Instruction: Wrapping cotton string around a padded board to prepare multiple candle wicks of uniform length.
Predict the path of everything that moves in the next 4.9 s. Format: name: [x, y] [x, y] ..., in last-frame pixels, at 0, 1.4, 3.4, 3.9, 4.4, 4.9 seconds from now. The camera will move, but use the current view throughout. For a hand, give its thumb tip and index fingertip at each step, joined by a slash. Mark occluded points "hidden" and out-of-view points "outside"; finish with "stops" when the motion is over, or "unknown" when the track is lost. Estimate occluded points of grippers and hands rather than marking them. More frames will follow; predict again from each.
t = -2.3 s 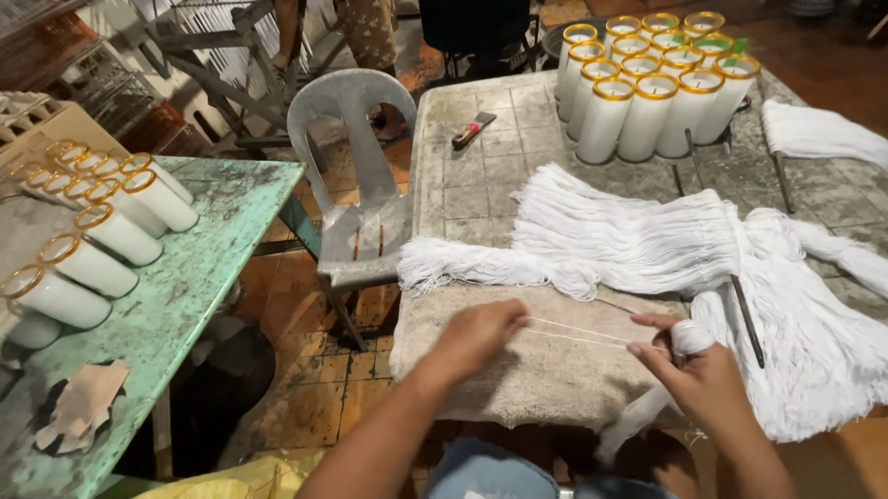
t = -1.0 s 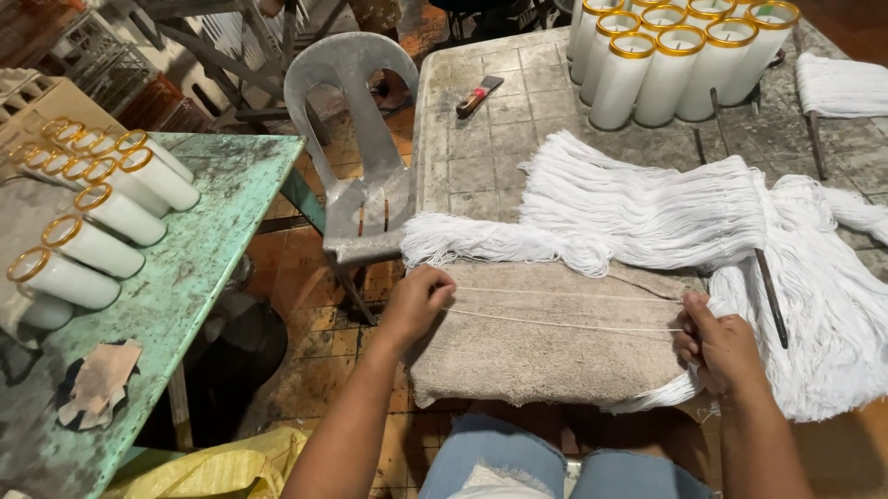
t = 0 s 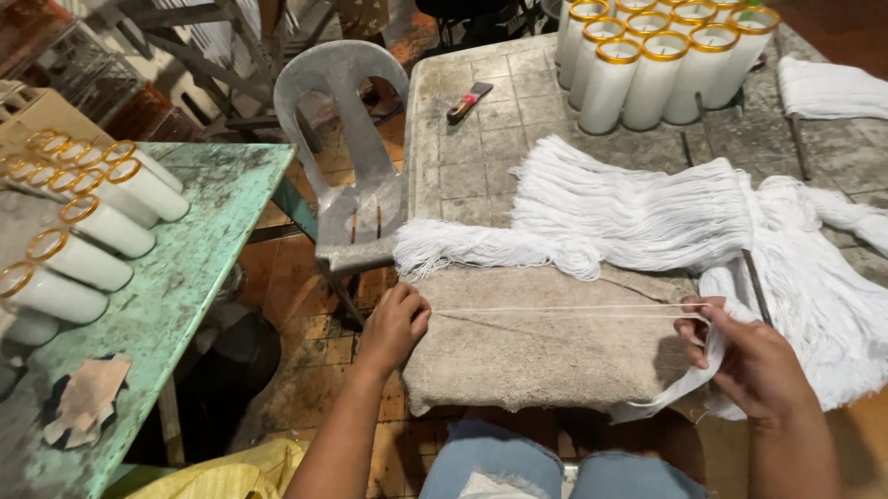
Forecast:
small bunch of white cotton wicks: [701, 367] [642, 349] hidden [675, 337] [673, 336] [759, 301]
single white cotton string: [555, 310] [578, 349] [661, 315] hidden hidden hidden
left hand: [430, 312]/[423, 314] [582, 357]/[579, 352] [558, 299]/[562, 305] [575, 263]/[570, 259] [574, 259]/[572, 257] [563, 240]/[563, 224]
right hand: [714, 310]/[698, 309] [597, 351]/[588, 347] unknown

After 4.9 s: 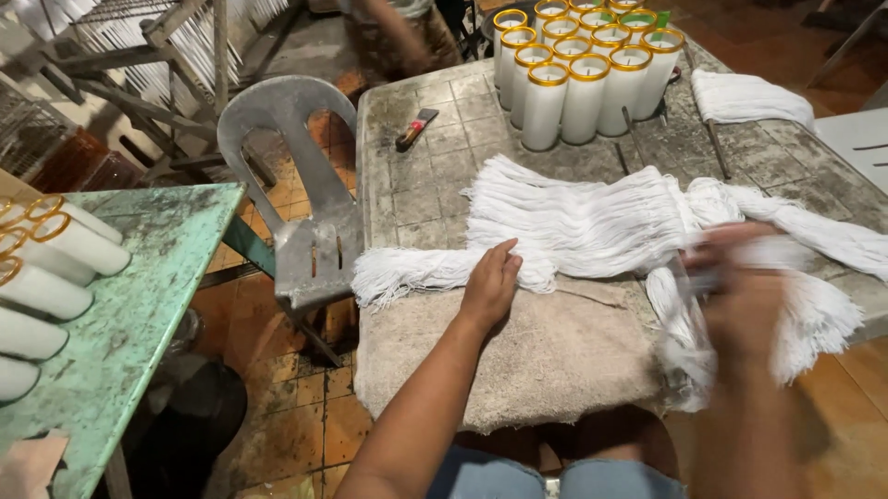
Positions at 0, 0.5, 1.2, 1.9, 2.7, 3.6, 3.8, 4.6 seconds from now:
small bunch of white cotton wicks: [694, 298] [608, 328] [637, 393] [631, 394] [631, 397] [602, 380] [607, 389] [560, 391]
single white cotton string: hidden [577, 375] [504, 344] [515, 345] [509, 354] [512, 390] [449, 380] [539, 337]
left hand: [515, 258]/[515, 241] [566, 313]/[608, 292] [376, 335]/[378, 340] [400, 345]/[400, 345] [390, 357]/[388, 359] [500, 335]/[516, 317] [564, 368]/[569, 339] [538, 337]/[536, 331]
right hand: [717, 236]/[704, 261] [578, 349]/[576, 344] [619, 319]/[620, 328] [624, 316]/[618, 306] [620, 317]/[614, 305] [556, 369]/[572, 321] [561, 368]/[582, 330] [549, 348]/[548, 349]

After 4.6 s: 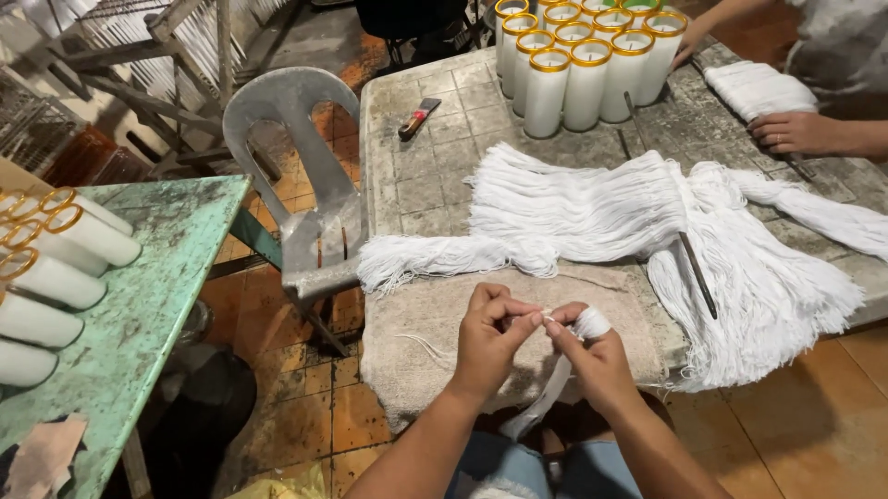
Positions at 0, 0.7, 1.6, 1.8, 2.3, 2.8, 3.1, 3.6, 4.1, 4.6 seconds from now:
small bunch of white cotton wicks: [562, 369] [567, 367] [576, 334] [575, 336] [577, 348] [664, 303] [788, 308] [629, 292] [607, 354] [606, 366]
single white cotton string: [541, 316] [547, 320] [529, 374] [515, 375] [524, 379] hidden hidden hidden hidden hidden
single white cotton string: hidden hidden hidden hidden hidden hidden hidden [578, 297] [506, 322] [520, 324]
left hand: [540, 315]/[538, 309] [544, 323]/[541, 322] [517, 338]/[520, 337] [504, 273]/[509, 277] [527, 265]/[523, 261] [513, 252]/[517, 250] [508, 252]/[514, 247] [574, 307]/[585, 287] [398, 320]/[398, 325] [424, 317]/[424, 312]
right hand: [551, 327]/[550, 327] [566, 313]/[561, 321] [582, 274]/[608, 280] [576, 277]/[600, 282] [547, 282]/[545, 253] [711, 222]/[711, 219] [855, 276]/[865, 255] [586, 301]/[582, 297] [636, 286]/[634, 289] [639, 289]/[636, 296]

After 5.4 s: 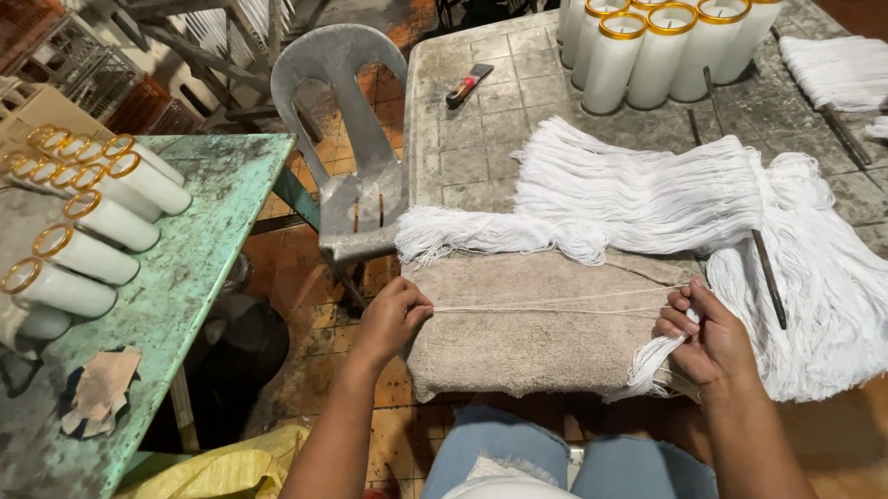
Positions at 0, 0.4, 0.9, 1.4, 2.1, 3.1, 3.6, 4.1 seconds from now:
small bunch of white cotton wicks: [655, 353] [680, 349] [605, 332] [628, 324] [594, 348] [627, 313] [645, 328] [715, 260]
single white cotton string: [555, 305] [568, 297] [560, 327] [577, 324] [572, 312] [575, 305] [578, 309] [621, 304]
left hand: [431, 308]/[430, 312] [434, 308]/[428, 308] [552, 304]/[569, 288] [577, 325]/[579, 323] [576, 309]/[575, 311] [573, 303]/[572, 298] [571, 311]/[569, 308] [605, 419]/[663, 436]
right hand: [690, 279]/[692, 297] [715, 291]/[709, 292] [577, 333]/[589, 325] [587, 318]/[598, 320] [571, 316]/[572, 313] [591, 301]/[589, 308] [620, 347]/[607, 291] [676, 239]/[683, 223]

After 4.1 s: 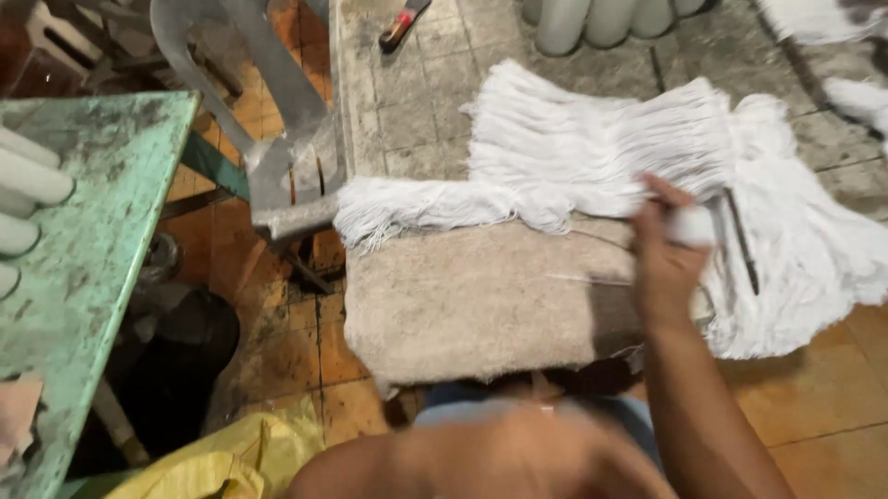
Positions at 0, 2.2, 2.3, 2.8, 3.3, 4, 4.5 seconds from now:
small bunch of white cotton wicks: [690, 226] [728, 374] [668, 299] [647, 281] [645, 344] stops
single white cotton string: hidden [608, 288] [600, 263] [518, 279] [531, 286] [521, 284] [521, 295]
left hand: [600, 488]/[659, 475] [511, 219]/[519, 189] [568, 259]/[585, 227] [434, 265]/[445, 282] [426, 272]/[431, 269] [383, 267]/[385, 270] [376, 296]/[379, 294]
right hand: [649, 204]/[655, 184] [803, 283]/[768, 266] [629, 322]/[605, 297] [609, 289]/[607, 281] [634, 266]/[635, 273] [657, 256]/[666, 289] [657, 255]/[665, 289]

